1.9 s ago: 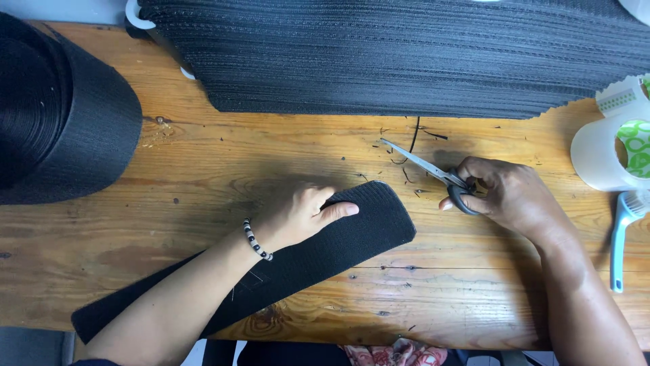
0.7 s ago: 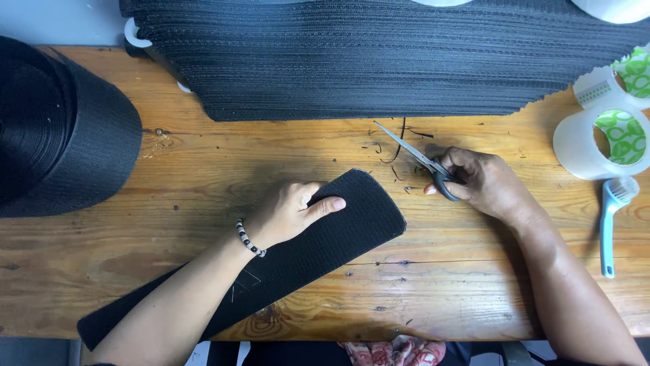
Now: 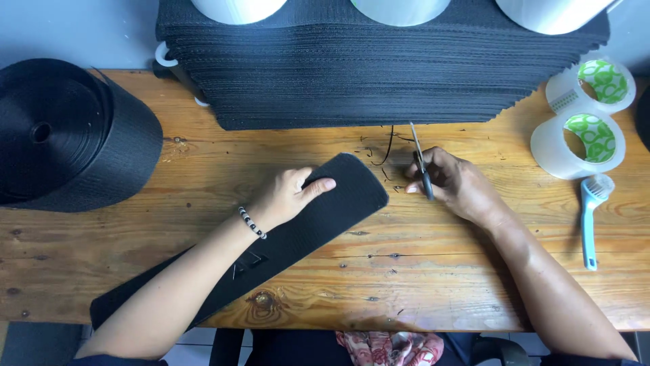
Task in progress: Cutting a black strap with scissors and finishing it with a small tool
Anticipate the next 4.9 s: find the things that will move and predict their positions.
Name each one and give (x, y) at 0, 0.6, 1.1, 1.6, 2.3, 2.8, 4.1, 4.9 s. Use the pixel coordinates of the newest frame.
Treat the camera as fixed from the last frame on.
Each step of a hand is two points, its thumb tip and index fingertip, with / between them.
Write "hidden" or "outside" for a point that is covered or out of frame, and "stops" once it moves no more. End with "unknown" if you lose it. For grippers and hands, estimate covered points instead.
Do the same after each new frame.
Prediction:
black strap with embossed logo: (270, 249) (276, 253) (279, 247) (283, 248) (284, 254) (285, 254) (282, 265) (263, 265)
black-handled scissors: (421, 166) (432, 159) (433, 150) (425, 161) (416, 174) (415, 175) (410, 170) (410, 201)
left hand: (332, 184)/(313, 187) (309, 168)/(295, 182) (312, 168)/(294, 169) (315, 173)/(303, 187) (322, 178)/(295, 203) (324, 182)/(298, 202) (338, 202)/(323, 197) (335, 209)/(319, 202)
right hand: (408, 189)/(414, 170) (402, 183)/(415, 160) (398, 173)/(407, 158) (380, 186)/(396, 164) (380, 191)/(394, 176) (379, 190)/(393, 176) (400, 192)/(414, 173) (436, 220)/(426, 194)

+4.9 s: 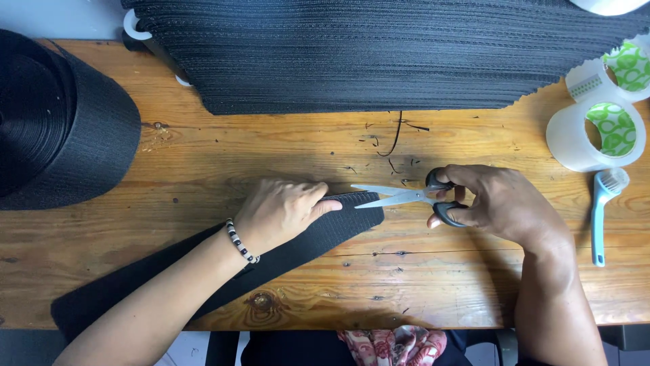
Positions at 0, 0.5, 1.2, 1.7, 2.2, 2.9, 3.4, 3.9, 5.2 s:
black strap with embossed logo: (259, 269) (256, 268) (255, 267) (255, 266) (255, 266) (255, 267) (255, 269) (256, 266) (280, 243)
black-handled scissors: (417, 195) (414, 195) (413, 196) (413, 195) (413, 196) (411, 195) (423, 186) (431, 170) (395, 178)
left hand: (337, 206)/(318, 197) (333, 206)/(313, 199) (335, 206)/(315, 199) (337, 208)/(312, 204) (334, 207)/(311, 203) (335, 211)/(309, 206) (337, 210)/(311, 206) (336, 210)/(312, 206) (295, 156)/(292, 156)
right hand: (445, 216)/(435, 187) (438, 218)/(436, 188) (435, 215)/(437, 191) (431, 213)/(436, 184) (430, 214)/(436, 182) (431, 209)/(439, 181) (442, 196)/(437, 181) (448, 190)/(445, 177) (384, 205)/(388, 198)

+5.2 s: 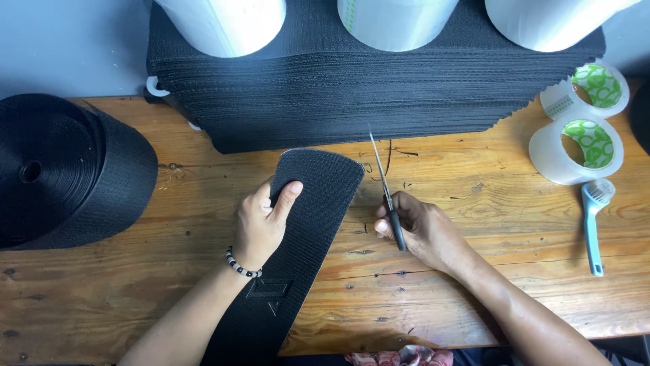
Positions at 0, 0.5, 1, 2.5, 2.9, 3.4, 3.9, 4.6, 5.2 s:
black strap with embossed logo: (283, 266) (283, 265) (290, 270) (296, 277) (293, 277) (287, 288) (271, 297) (262, 292) (258, 291)
black-handled scissors: (388, 200) (382, 202) (432, 192) (431, 196) (429, 195) (414, 189) (408, 207) (400, 215) (399, 225)
left hand: (294, 185)/(292, 186) (294, 187)/(291, 183) (315, 192)/(302, 210) (337, 207)/(323, 199) (329, 204)/(312, 225) (332, 214)/(315, 222) (349, 242)/(326, 248) (338, 240)/(320, 243) (333, 240)/(306, 239)
right hand: (379, 226)/(383, 219) (373, 229)/(376, 222) (382, 212)/(394, 193) (388, 201)/(404, 191) (387, 202)/(403, 192) (384, 216)/(391, 196) (371, 229)/(377, 212) (403, 248)/(415, 224) (412, 261)/(423, 226)

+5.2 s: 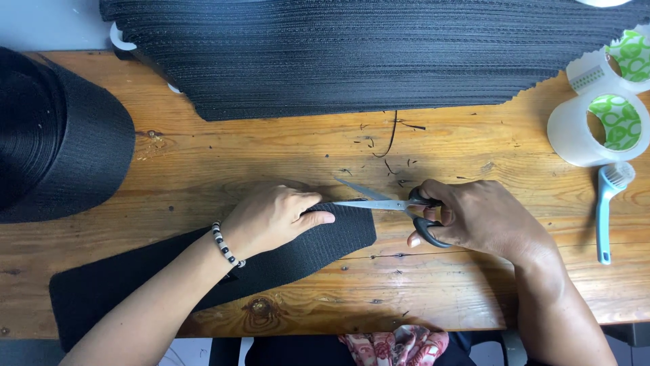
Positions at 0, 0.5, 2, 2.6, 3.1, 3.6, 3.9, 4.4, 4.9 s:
black strap with embossed logo: (249, 271) (249, 271) (249, 271) (250, 271) (250, 271) (252, 261) (270, 252) (283, 248) (279, 245)
black-handled scissors: (401, 204) (400, 205) (409, 195) (400, 205) (400, 204) (420, 177) (409, 177) (393, 175) (386, 176)
left hand: (330, 219)/(301, 217) (329, 220)/(304, 218) (331, 219)/(308, 216) (330, 218)/(301, 216) (331, 218)/(303, 216) (322, 193)/(285, 207) (294, 157)/(288, 173) (295, 166)/(296, 168) (293, 163)/(291, 162)
right hand: (413, 244)/(428, 207) (413, 242)/(425, 205) (418, 223)/(430, 211) (409, 243)/(426, 211) (413, 237)/(425, 206) (408, 216)/(426, 200) (393, 212)/(403, 198) (382, 206)/(390, 192) (378, 209)/(383, 195)

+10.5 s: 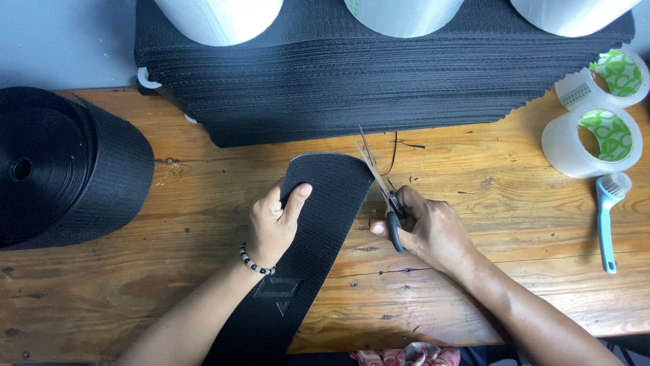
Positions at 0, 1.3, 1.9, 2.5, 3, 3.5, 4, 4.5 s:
black strap with embossed logo: (290, 264) (291, 265) (291, 265) (290, 266) (288, 265) (281, 262) (287, 264) (286, 279)
black-handled scissors: (386, 193) (390, 193) (402, 192) (399, 198) (430, 172) (414, 176) (413, 175) (424, 160)
left hand: (304, 188)/(300, 180) (304, 190)/(301, 187) (309, 189)/(305, 186) (311, 188)/(307, 185) (311, 190)/(313, 199) (305, 187)/(300, 205) (310, 184)/(309, 204) (324, 184)/(309, 210)
right hand: (381, 227)/(398, 220) (387, 220)/(406, 222) (393, 225)/(410, 220) (392, 227)/(414, 228) (408, 196)/(419, 197) (402, 201)/(412, 198) (407, 196)/(421, 191) (411, 188)/(423, 178)

